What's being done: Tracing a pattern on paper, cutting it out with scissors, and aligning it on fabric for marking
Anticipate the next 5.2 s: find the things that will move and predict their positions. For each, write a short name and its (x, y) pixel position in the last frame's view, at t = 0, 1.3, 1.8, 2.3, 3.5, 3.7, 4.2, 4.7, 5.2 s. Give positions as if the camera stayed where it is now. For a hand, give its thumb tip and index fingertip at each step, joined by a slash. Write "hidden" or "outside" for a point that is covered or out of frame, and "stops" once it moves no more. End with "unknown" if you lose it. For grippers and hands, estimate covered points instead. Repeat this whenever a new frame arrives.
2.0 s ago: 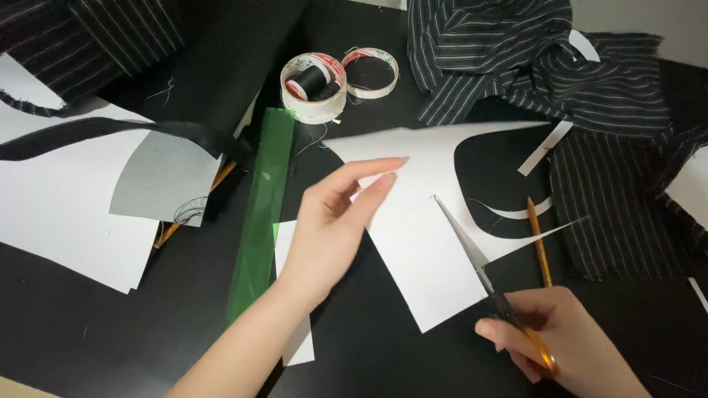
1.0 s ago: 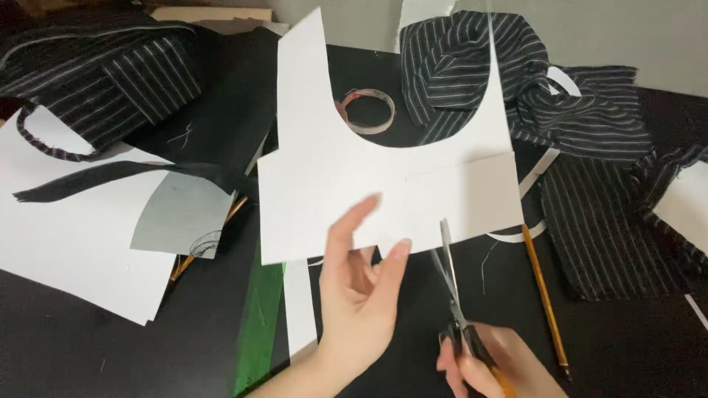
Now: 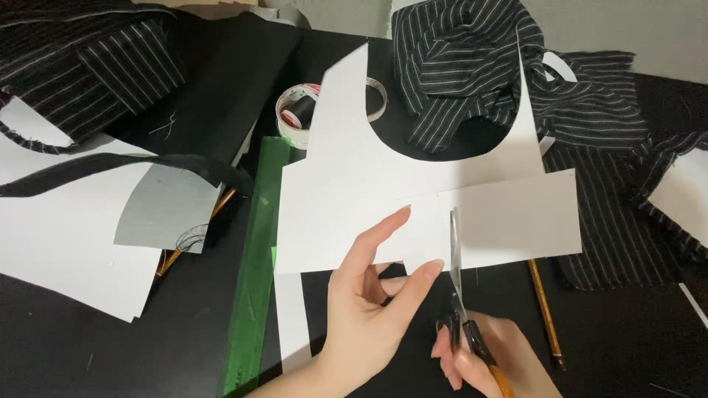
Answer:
white paper sheet with curved cutout: (376, 193) (372, 195) (370, 194) (364, 192) (360, 191) stops
right hand: (451, 342)/(439, 361) (449, 345)/(441, 362) (444, 341)/(443, 362) (442, 344)/(447, 363) (435, 344)/(459, 374) (438, 347)/(453, 374) (447, 344)/(452, 374) (450, 350)/(455, 372) (443, 344)/(454, 375)

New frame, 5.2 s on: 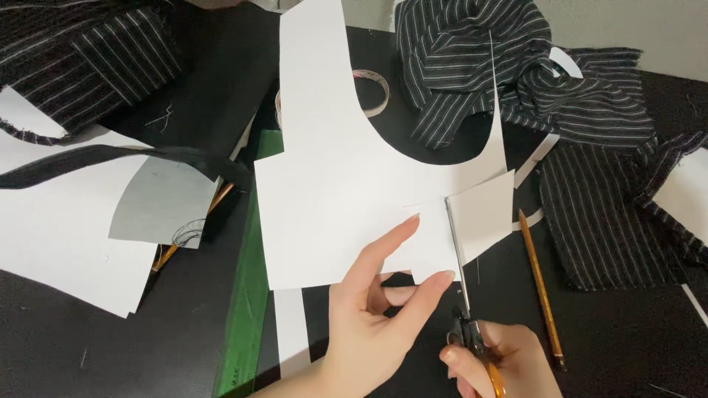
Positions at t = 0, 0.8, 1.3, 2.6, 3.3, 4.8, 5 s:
scissors with orange handles: (468, 320) (468, 318) (465, 346) (512, 293) (555, 272) (472, 319) (471, 319)
white paper sheet with curved cutout: (360, 192) (357, 188) (306, 150) (311, 176) stops
small white paper rectangle: hidden hidden (369, 247) (402, 300) (472, 270) (432, 214) (431, 214)
left hand: (442, 282)/(415, 224) (435, 278)/(405, 218) (366, 197)/(356, 165) (399, 294)/(389, 216) (450, 278)/(428, 292) (427, 250)/(411, 256) (429, 250)/(397, 267)
right hand: (443, 345)/(454, 376) (444, 346)/(456, 375) (451, 359)/(509, 360) (479, 305)/(551, 335) (514, 286)/(502, 304) (456, 344)/(457, 363) (453, 344)/(459, 361)

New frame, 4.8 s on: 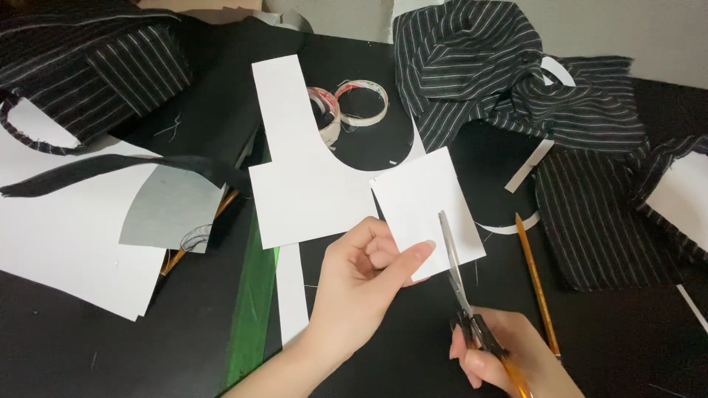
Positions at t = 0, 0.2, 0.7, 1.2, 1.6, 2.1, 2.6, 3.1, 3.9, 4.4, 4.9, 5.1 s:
small white paper rectangle: (428, 213) (427, 213) (426, 215) (425, 214) (424, 213) (423, 213) (421, 211) (418, 210) (416, 211) (415, 210) (409, 217) (421, 228)
left hand: (425, 250)/(410, 255) (426, 249)/(397, 266) (426, 250)/(391, 269) (424, 250)/(405, 259) (423, 249)/(399, 263) (424, 249)/(399, 264) (422, 247)/(399, 261) (420, 246)/(396, 261) (420, 245)/(399, 256) (420, 245)/(400, 253) (400, 226)/(375, 260) (411, 237)/(385, 269)
right hand: (455, 342)/(457, 361) (453, 342)/(459, 360) (453, 341)/(459, 362) (454, 344)/(457, 361) (452, 343)/(457, 360) (455, 341)/(458, 363) (451, 340)/(465, 366) (453, 341)/(470, 366) (454, 342)/(468, 367) (452, 343)/(472, 368) (454, 345)/(472, 370) (455, 341)/(476, 371)

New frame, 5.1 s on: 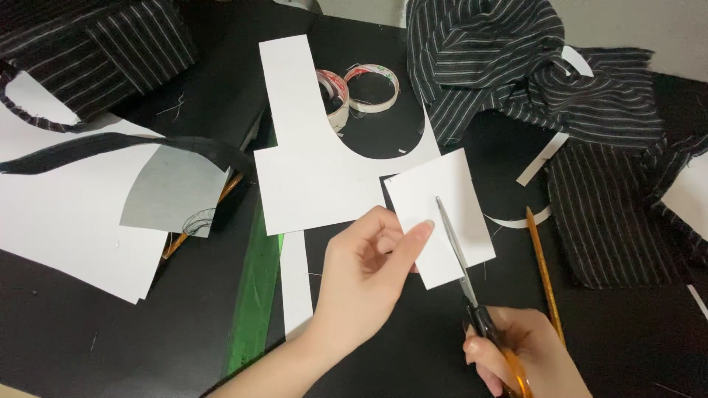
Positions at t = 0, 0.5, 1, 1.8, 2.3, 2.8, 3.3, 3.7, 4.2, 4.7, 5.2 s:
small white paper rectangle: (440, 218) (448, 225) (453, 231) (447, 228) (447, 229) (439, 233) (450, 259) (451, 258) (449, 259) stops
left hand: (425, 228)/(397, 260) (432, 235)/(401, 264) (437, 241)/(407, 270) (434, 238)/(407, 266) (436, 237)/(408, 267) (426, 227)/(388, 259) (439, 243)/(400, 273) (439, 242)/(399, 272) (438, 241)/(395, 272) (438, 241)/(414, 268) (437, 242)/(390, 271)
right hand: (463, 335)/(483, 366) (460, 338)/(475, 362) (460, 333)/(467, 356) (453, 333)/(469, 359) (450, 330)/(467, 357) (450, 335)/(464, 362) (470, 349)/(471, 364) (465, 348)/(469, 363) (456, 341)/(472, 364) (450, 333)/(464, 361) (448, 337)/(466, 369)

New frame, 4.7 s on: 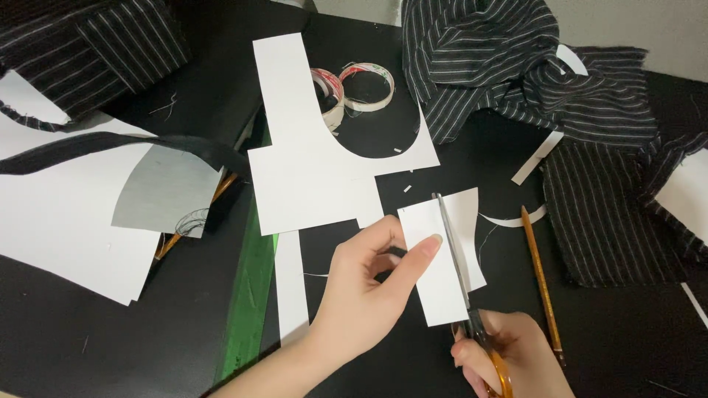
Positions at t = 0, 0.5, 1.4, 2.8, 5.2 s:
scissors with orange handles: (472, 313) (472, 317) (455, 333) outside outside
small white paper rectangle: (440, 258) (440, 261) (414, 235) (502, 296) (502, 296)
long white paper strip: (292, 296) (292, 296) (292, 296) (312, 349) hidden
small pinstriped fabric panel: (605, 216) (605, 216) (605, 216) (605, 216) (646, 218)
left hand: (433, 242)/(409, 270) (432, 243)/(385, 272) (407, 212)/(369, 249) outside/(326, 372) unknown
right hand: (445, 334)/(460, 362) (444, 338)/(462, 370) (443, 362)/(475, 383) (633, 257)/(639, 253) (659, 217)/(660, 188)

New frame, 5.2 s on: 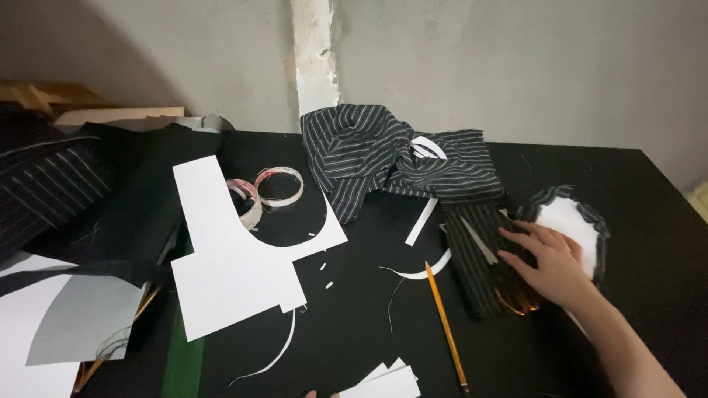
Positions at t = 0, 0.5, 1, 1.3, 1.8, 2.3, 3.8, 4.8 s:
small white paper rectangle: (384, 384) (384, 384) (384, 384) (384, 384) (384, 384) (384, 384) (384, 384) (340, 381)
large black pinstriped fabric: (387, 158) (387, 158) (413, 126) (385, 132) (398, 155) (394, 157) (412, 192) (399, 188)
small pinstriped fabric panel: (483, 260) (520, 250) (504, 246) stops
right hand: (504, 254)/(500, 231) (514, 231)/(511, 206) (465, 64)/(453, 60) (433, 62)/(422, 57) (483, 136)/(475, 118) (367, 203)/(352, 194) (473, 232)/(453, 214) (376, 375)/(375, 361)

